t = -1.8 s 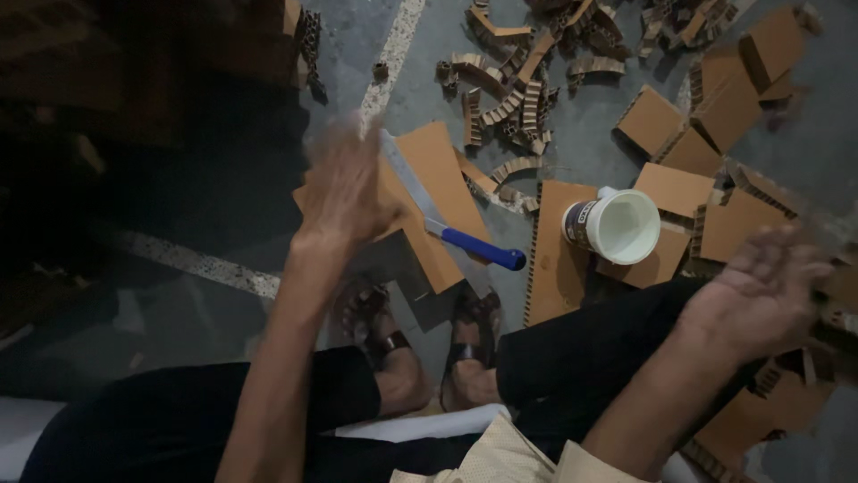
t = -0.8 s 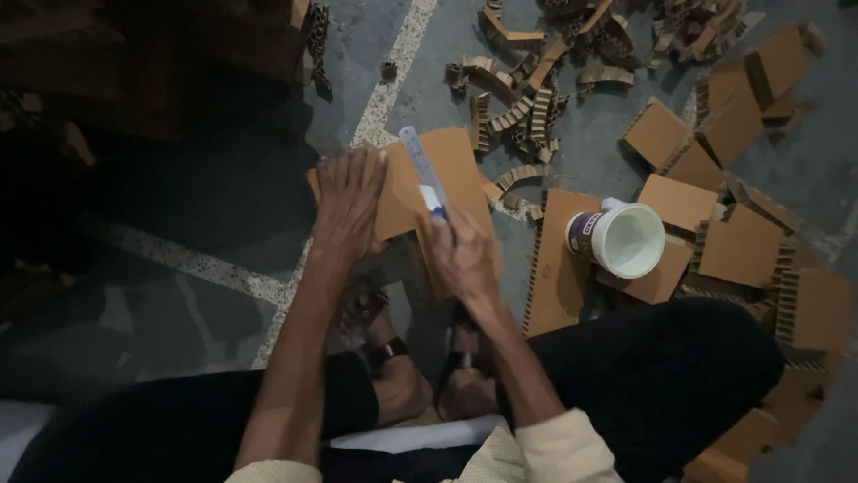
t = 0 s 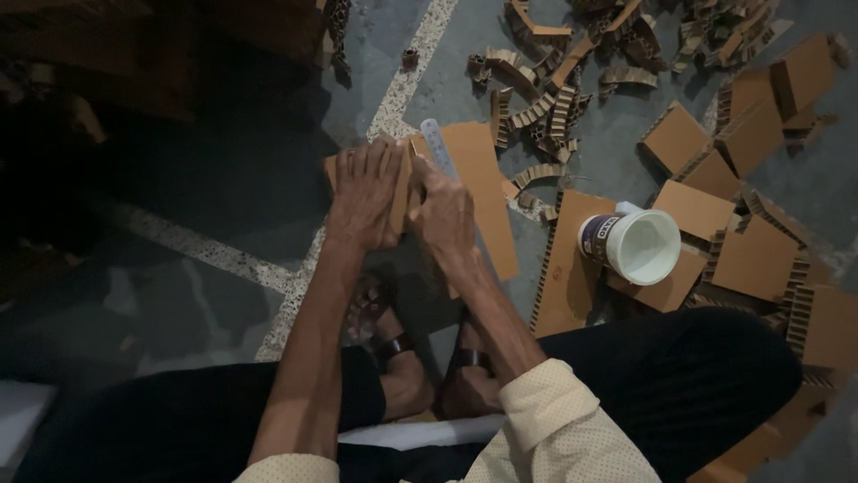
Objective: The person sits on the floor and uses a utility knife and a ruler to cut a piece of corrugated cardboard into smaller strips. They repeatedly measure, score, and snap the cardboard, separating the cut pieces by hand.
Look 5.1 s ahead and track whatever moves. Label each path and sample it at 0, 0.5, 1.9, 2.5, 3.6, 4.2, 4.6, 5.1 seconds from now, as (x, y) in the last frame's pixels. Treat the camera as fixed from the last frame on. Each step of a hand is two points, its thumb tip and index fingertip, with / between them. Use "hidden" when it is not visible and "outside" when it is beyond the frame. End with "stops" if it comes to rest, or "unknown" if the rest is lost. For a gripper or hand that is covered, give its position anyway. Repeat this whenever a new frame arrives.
blue-handled utility knife: (416, 185) (421, 177) (500, 292) (473, 307) stops
steel ruler: (446, 168) (437, 150) (460, 206) (435, 217) stops
left hand: (386, 239)/(395, 144) (388, 244)/(395, 146) (410, 249)/(405, 148) (431, 248)/(412, 149) (433, 248)/(394, 146) (433, 251)/(402, 148) (432, 250)/(412, 149) (431, 248)/(410, 150)
right hand: (417, 183)/(415, 161) (425, 181)/(418, 169) (482, 288)/(491, 275) (468, 301)/(465, 272) stops

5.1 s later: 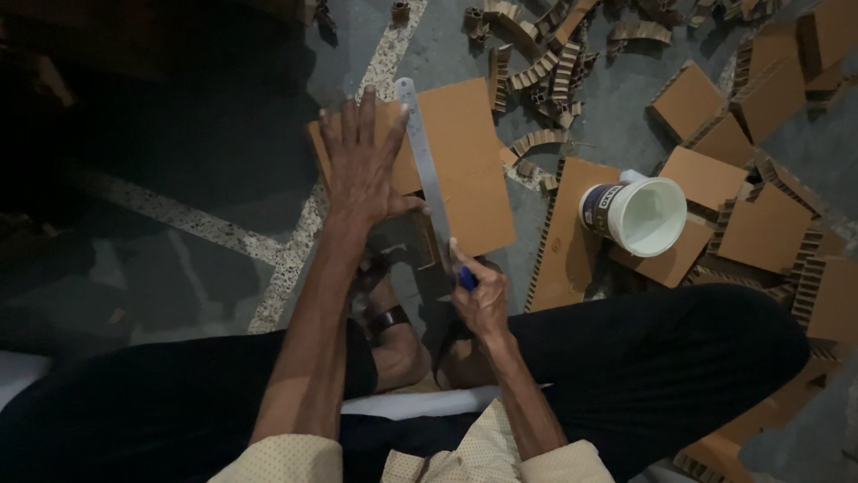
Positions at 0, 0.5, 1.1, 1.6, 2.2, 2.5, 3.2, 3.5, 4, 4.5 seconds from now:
blue-handled utility knife: (466, 278) (466, 279) (465, 280) (468, 279) (436, 132) (428, 126) (431, 138) (451, 213) (480, 307) (515, 257)
steel ruler: (428, 178) (427, 181) (427, 179) (427, 180) (428, 191) (426, 190) (426, 193) (425, 180) (425, 185) (461, 172)
left hand: (424, 216)/(402, 111) (424, 219)/(402, 111) (424, 217)/(404, 110) (422, 210)/(402, 108) (408, 186)/(403, 109) (412, 200)/(402, 112) (411, 190)/(403, 109) (424, 207)/(402, 107) (423, 206)/(399, 106) (411, 213)/(392, 113)
right hand: (460, 276)/(457, 237) (461, 277)/(455, 240) (462, 284)/(455, 241) (460, 280)/(462, 239) (440, 147)/(446, 126) (436, 141)/(435, 121) (451, 140)/(436, 141) (465, 223)/(459, 209) (486, 313)/(482, 291) (489, 260)/(501, 261)

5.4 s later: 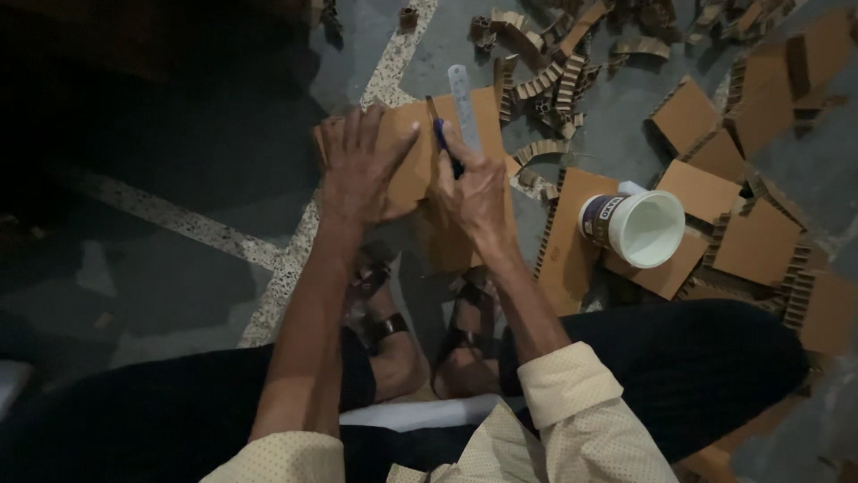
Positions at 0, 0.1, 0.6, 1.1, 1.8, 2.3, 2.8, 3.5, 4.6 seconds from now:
blue-handled utility knife: (442, 136) (441, 135) (439, 127) (459, 215) (470, 299) (500, 308) (518, 274) (482, 265) (477, 274)
steel ruler: (471, 137) (470, 137) (460, 98) (472, 158) (473, 167) (473, 170) (468, 149) (459, 156) (461, 161)
L-shaped corrugated cardboard piece: (417, 166) (415, 166) (413, 167) (412, 167) (416, 166) (421, 164) (420, 173) (432, 176) (435, 178)
left hand: (406, 210)/(414, 129) (406, 210)/(413, 128) (405, 212)/(411, 128) (404, 209)/(408, 128) (406, 210)/(408, 126) (401, 205)/(408, 125) (441, 225)/(363, 164) (449, 211)/(392, 131) (454, 222)/(456, 142)
right hand: (446, 152)/(445, 122) (447, 154)/(445, 126) (450, 127)/(437, 122) (463, 206)/(451, 201) (478, 307)/(467, 278) (488, 316)/(500, 297) (485, 263)/(495, 253) (461, 257)/(461, 258) (457, 264)/(462, 237)

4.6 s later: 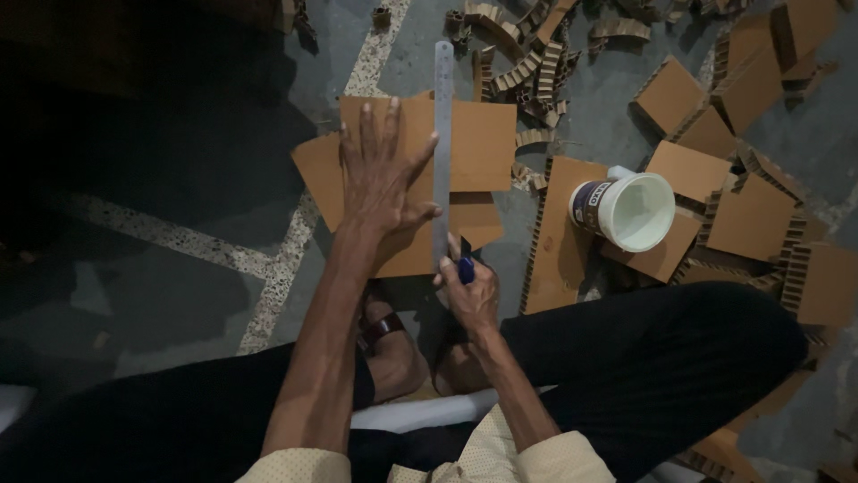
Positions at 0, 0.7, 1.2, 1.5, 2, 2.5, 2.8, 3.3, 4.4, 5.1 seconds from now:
blue-handled utility knife: (465, 268) (466, 267) (466, 265) (485, 216) (463, 135) (464, 137) (465, 214) (480, 234) (467, 133) (467, 138)
steel ruler: (442, 156) (441, 154) (443, 154) (441, 154) (443, 153) (443, 150) (442, 147) (452, 153) (503, 116) (504, 94)
left hand: (440, 218)/(436, 137) (440, 216)/(436, 133) (425, 197)/(436, 131) (423, 202)/(440, 124) (435, 208)/(445, 123) (430, 200)/(445, 123) (437, 207)/(442, 124) (441, 232)/(438, 143) (421, 279)/(437, 178) (429, 288)/(436, 177)
right hand: (445, 260)/(449, 233) (445, 259)/(449, 233) (445, 261)/(451, 269) (476, 224)/(479, 205) (463, 144)/(465, 121) (465, 144)/(463, 135) (462, 218)/(463, 194) (461, 237)/(481, 219) (461, 135)/(473, 113) (469, 142)/(473, 128)

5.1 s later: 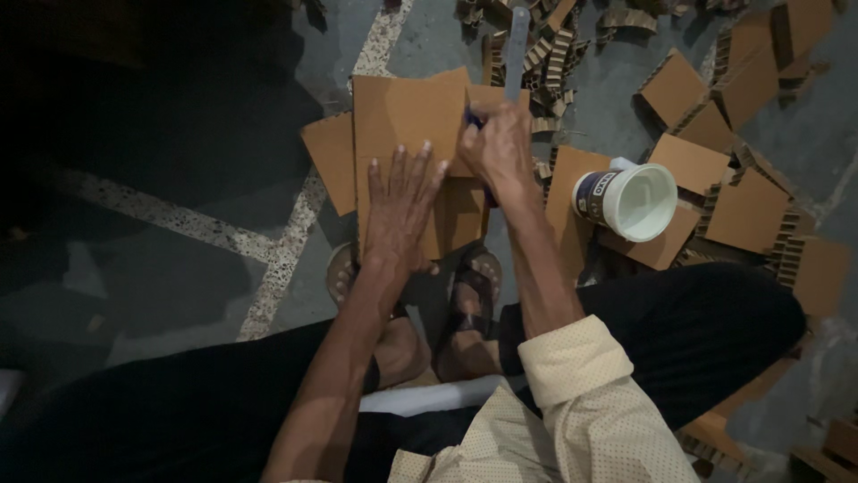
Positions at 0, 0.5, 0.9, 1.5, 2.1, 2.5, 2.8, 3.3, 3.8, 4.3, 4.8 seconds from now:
blue-handled utility knife: (473, 125) (472, 178) (473, 190) (462, 135) (454, 121) (450, 161) (469, 205) (476, 130) (475, 131) (486, 220) (523, 231)
steel ruler: (513, 81) (509, 117) (509, 116) (511, 113) (512, 107) (509, 114) (508, 120) (512, 100) (515, 85) (510, 118) (505, 132)
left hand: (430, 275)/(442, 163) (426, 265)/(442, 164) (419, 264)/(440, 162) (419, 254)/(437, 171) (416, 223)/(429, 170) (414, 266)/(434, 166) (419, 260)/(431, 161) (426, 271)/(435, 162) (420, 262)/(435, 159) (420, 262)/(431, 155) (386, 217)/(335, 220)
right hand: (475, 129)/(479, 114) (471, 181)/(477, 164) (470, 198)/(476, 175) (463, 143)/(471, 111) (461, 127)/(460, 104) (458, 168)/(451, 162) (474, 199)/(472, 176) (475, 135)/(485, 104) (477, 129)/(476, 111) (482, 216)/(483, 191) (489, 216)/(515, 194)

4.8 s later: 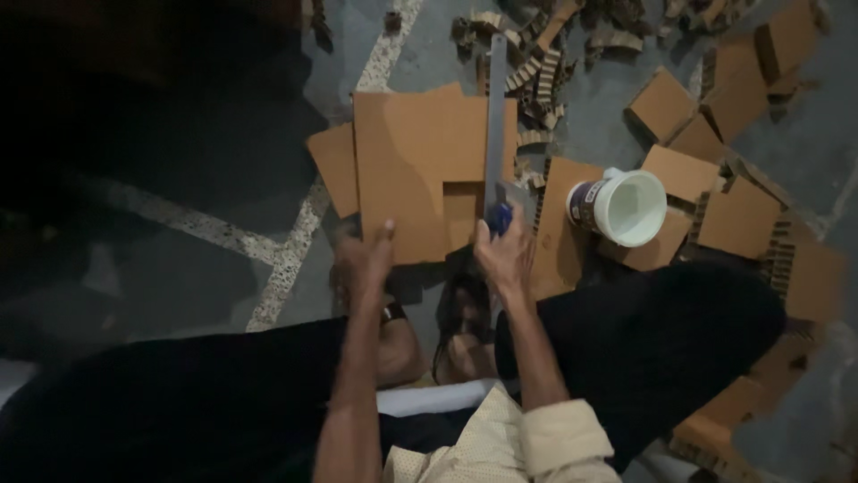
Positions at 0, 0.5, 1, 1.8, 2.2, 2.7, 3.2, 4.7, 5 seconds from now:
blue-handled utility knife: (501, 219) (489, 193) (539, 185) stops
steel ruler: (495, 140) (465, 139) (464, 117) stops
L-shaped corrugated cardboard piece: (422, 162) (360, 129) (412, 264) (435, 307) (430, 320) (443, 322) (443, 322) (470, 335) (475, 339)
left hand: (387, 222)/(340, 227) (345, 237)/(345, 219) (383, 280)/(310, 241) (419, 304)/(399, 274) (415, 308)/(412, 289) (430, 315)/(426, 302) (441, 332)/(432, 315) (413, 267)/(433, 285) (456, 314)/(445, 256)
right hand: (485, 221)/(508, 199) (478, 205)/(505, 171) (527, 311)/(513, 272) (479, 339)/(477, 307) (487, 360)/(479, 332) (542, 265)/(498, 253) (533, 249)/(492, 267) (477, 310)/(476, 281) (471, 312)/(478, 290)

